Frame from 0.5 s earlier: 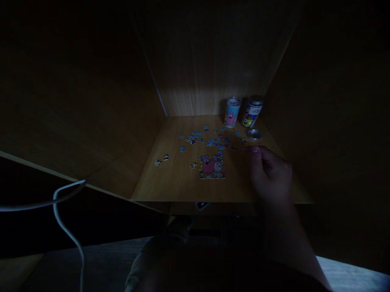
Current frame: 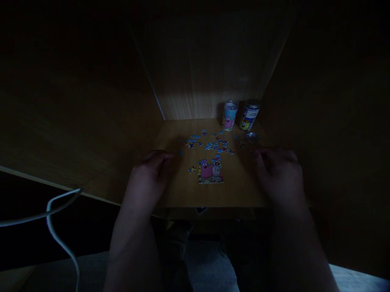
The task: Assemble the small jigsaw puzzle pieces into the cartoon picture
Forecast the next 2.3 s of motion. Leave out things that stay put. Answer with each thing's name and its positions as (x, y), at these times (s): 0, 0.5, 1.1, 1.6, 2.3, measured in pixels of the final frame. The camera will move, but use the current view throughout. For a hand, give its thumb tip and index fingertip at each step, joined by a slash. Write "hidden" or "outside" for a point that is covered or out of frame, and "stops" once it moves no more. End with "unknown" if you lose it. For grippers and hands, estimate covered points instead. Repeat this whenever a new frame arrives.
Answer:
left hand: (169, 161)/(176, 159) (174, 164)/(183, 159) (188, 168)/(190, 166) (189, 169)/(192, 166) (189, 174)/(192, 172)
right hand: (255, 154)/(254, 154) (245, 159)/(242, 154) (241, 161)/(237, 157) (240, 160)/(236, 157) (228, 168)/(220, 164)

